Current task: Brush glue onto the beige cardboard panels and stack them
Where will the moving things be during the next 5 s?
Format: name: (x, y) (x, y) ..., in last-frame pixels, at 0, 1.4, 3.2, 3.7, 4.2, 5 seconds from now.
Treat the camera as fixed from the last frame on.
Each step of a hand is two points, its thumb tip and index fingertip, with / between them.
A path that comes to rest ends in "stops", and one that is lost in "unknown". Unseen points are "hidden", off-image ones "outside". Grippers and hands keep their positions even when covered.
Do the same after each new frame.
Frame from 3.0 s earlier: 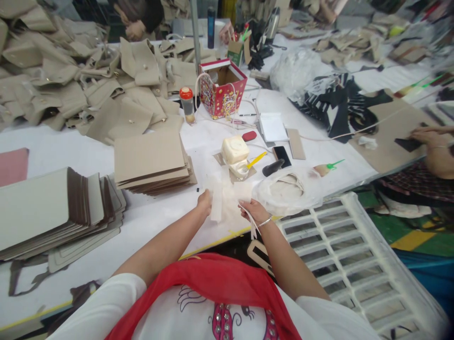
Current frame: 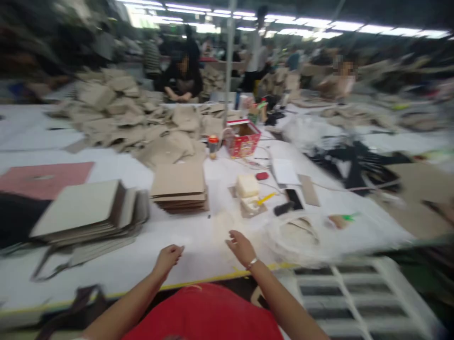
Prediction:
yellow-handled glue brush: (265, 199) (265, 199) (260, 205) (264, 198) (166, 172) (223, 175)
grey rounded-corner panel: (78, 207) (57, 206) (168, 252) (172, 251) stops
left hand: (169, 255)/(170, 251) (60, 231)/(70, 226) (172, 277)/(179, 265) (175, 259)/(180, 242) (173, 201)/(175, 191) (152, 191)/(155, 180)
right hand: (224, 242)/(224, 234) (156, 257)/(159, 254) (249, 204)/(249, 203) (242, 192)/(246, 190) (141, 169)/(148, 173) (202, 165)/(205, 162)

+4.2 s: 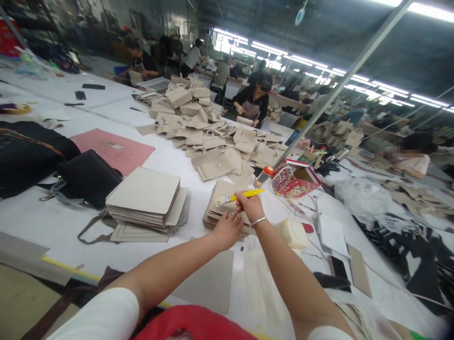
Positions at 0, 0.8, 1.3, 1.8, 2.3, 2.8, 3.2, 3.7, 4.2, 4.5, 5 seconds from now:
yellow-handled glue brush: (241, 196) (327, 231) (314, 250) (298, 243) (293, 237) (292, 239) (288, 231) (281, 207) (301, 209) (306, 217) (337, 237)
beige cardboard panel: (228, 200) (240, 203) (244, 200) (248, 155) (241, 200) (242, 197) (242, 196) (251, 186) (254, 188) (260, 193) (280, 196)
small bunch of beige cardboard panels: hidden hidden hidden hidden (245, 207) (247, 204) (246, 202) (254, 191) (257, 190) (263, 195) (285, 199)
left hand: (241, 231)/(244, 220) (227, 212)/(229, 200) (246, 213)/(244, 205) (243, 167)/(243, 161) (240, 215)/(240, 207) (247, 216)/(242, 209) (248, 216)/(242, 210) (252, 200)/(245, 197) (222, 212)/(222, 196) (220, 220)/(223, 212) (234, 224)/(235, 208)
right hand: (236, 192)/(236, 197) (305, 219)/(299, 212) (285, 239)/(284, 236) (275, 236)/(275, 230) (270, 231)/(272, 226) (270, 233)/(272, 228) (267, 230)/(272, 222) (268, 207)/(264, 202) (281, 207)/(279, 201) (285, 215)/(285, 207) (312, 224)/(311, 216)

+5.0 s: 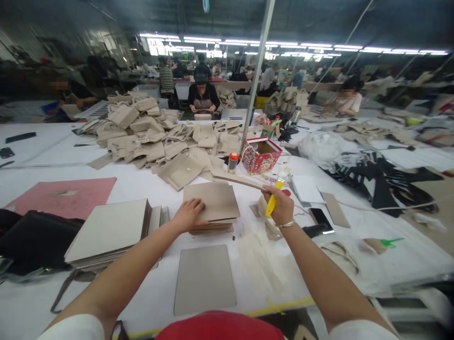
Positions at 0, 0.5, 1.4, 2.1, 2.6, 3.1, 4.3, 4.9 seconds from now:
yellow-handled glue brush: (273, 198) (281, 203) (281, 195) (300, 186) (274, 173) (231, 176) (250, 202) (257, 205)
beige cardboard panel: (238, 178) (241, 181) (240, 170) (253, 161) (227, 167) (209, 206) (208, 201) (208, 201)
small bunch of beige cardboard panels: (238, 180) (244, 184) (241, 173) (253, 165) (225, 171) (206, 211) (209, 206) hidden
beige cardboard panel: (211, 202) (214, 202) (212, 194) (146, 183) (203, 206) hidden hidden hidden
left hand: (206, 222)/(203, 206) (205, 224)/(209, 209) (195, 203)/(201, 197) (126, 173)/(131, 168) (194, 186)/(193, 179) unknown
right hand: (265, 193)/(264, 186) (273, 198)/(272, 191) (272, 188)/(272, 182) (284, 181)/(289, 173) (258, 177)/(261, 167) (225, 179)/(227, 176) (242, 206)/(241, 201) (249, 204)/(248, 194)

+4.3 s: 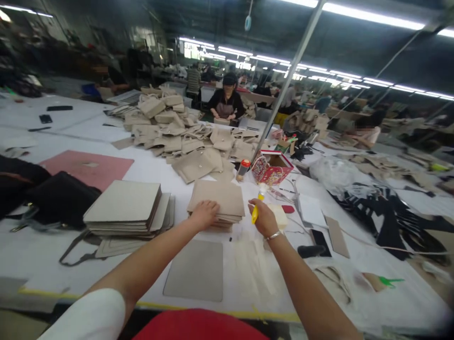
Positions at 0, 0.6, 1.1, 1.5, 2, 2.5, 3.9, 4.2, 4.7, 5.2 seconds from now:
yellow-handled glue brush: (257, 207) (264, 209) (216, 190) (215, 177) (252, 187) (282, 225) (224, 274) (222, 270) stops
beige cardboard panel: (218, 197) (218, 197) (218, 197) (218, 197) (218, 197) (215, 202) (196, 263) stops
left hand: (217, 221)/(219, 211) (214, 220)/(216, 216) (219, 227)/(223, 214) (219, 225)/(223, 213) (220, 220)/(223, 212) (219, 220)/(219, 212) (169, 265)/(169, 271) stops
right hand: (249, 209)/(249, 204) (257, 206)/(257, 198) (210, 188)/(210, 192) (209, 176)/(209, 180) (246, 186)/(245, 192) (273, 217)/(271, 216) (219, 270)/(221, 270) (217, 267)/(219, 268) stops

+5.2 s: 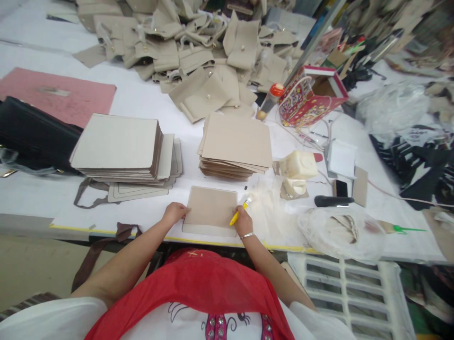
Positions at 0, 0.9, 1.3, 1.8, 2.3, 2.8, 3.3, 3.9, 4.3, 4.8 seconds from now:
yellow-handled glue brush: (239, 213) (237, 211) (239, 208) (232, 207) (246, 212) (223, 193) (269, 218) (270, 217) (269, 219) (248, 210)
translucent white strip: hidden hidden hidden hidden hidden hidden hidden hidden (250, 210) (237, 221)
left hand: (190, 210)/(187, 214) (190, 210)/(185, 212) (191, 206)/(193, 199) (195, 211)/(201, 201) (194, 220)/(199, 213) (203, 224)/(207, 213) (205, 223)/(209, 214) (215, 223)/(216, 212) (247, 209)/(243, 204) (237, 211)/(233, 203)
right hand: (236, 213)/(236, 211) (235, 213)/(235, 209) (235, 212)/(237, 206) (230, 215)/(229, 207) (238, 208)/(236, 202) (220, 191)/(218, 192) (261, 213)/(261, 208) (265, 215)/(264, 213) (261, 219)/(263, 215) (243, 211)/(245, 205)

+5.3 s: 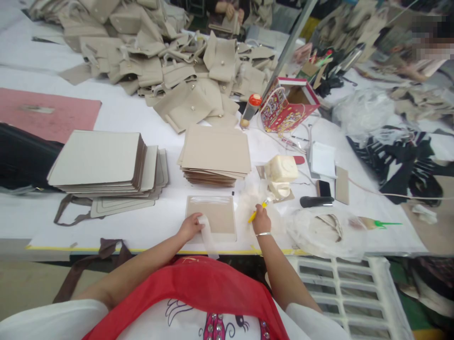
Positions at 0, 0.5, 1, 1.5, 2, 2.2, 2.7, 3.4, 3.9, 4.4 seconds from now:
yellow-handled glue brush: (258, 211) (228, 221) (216, 220) (223, 213) (227, 210) (225, 204) (224, 203) (226, 201) (226, 216) (205, 225)
grey rounded-corner panel: (96, 158) (96, 158) (96, 158) (96, 158) (96, 158) (96, 158) (96, 158) (96, 158) (100, 154) (142, 206)
translucent white strip: (207, 235) (187, 228) (195, 213) (201, 217) (202, 205) (202, 200) stops
left hand: (205, 226)/(203, 215) (185, 221)/(179, 210) (193, 213)/(191, 211) (191, 208)/(191, 209) (186, 202)/(186, 206) (184, 200)/(183, 207) (184, 199)/(182, 206) (185, 199)/(183, 206) (114, 186)/(101, 167) (151, 235)/(161, 230)
right hand: (256, 213)/(255, 207) (226, 226)/(225, 218) (204, 225)/(210, 219) (212, 217)/(219, 211) (220, 211)/(224, 208) (218, 203)/(222, 200) (218, 201)/(222, 198) (220, 201)/(223, 196) (217, 218)/(220, 212) (196, 230)/(199, 224)

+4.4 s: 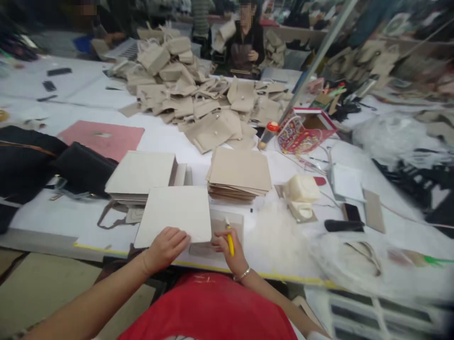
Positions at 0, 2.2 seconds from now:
yellow-handled glue brush: (230, 239) (290, 150)
grey rounded-corner panel: (175, 215) (225, 238)
left hand: (183, 242)/(191, 239) (253, 196)/(254, 186)
right hand: (221, 242)/(224, 237) (282, 146)/(280, 152)

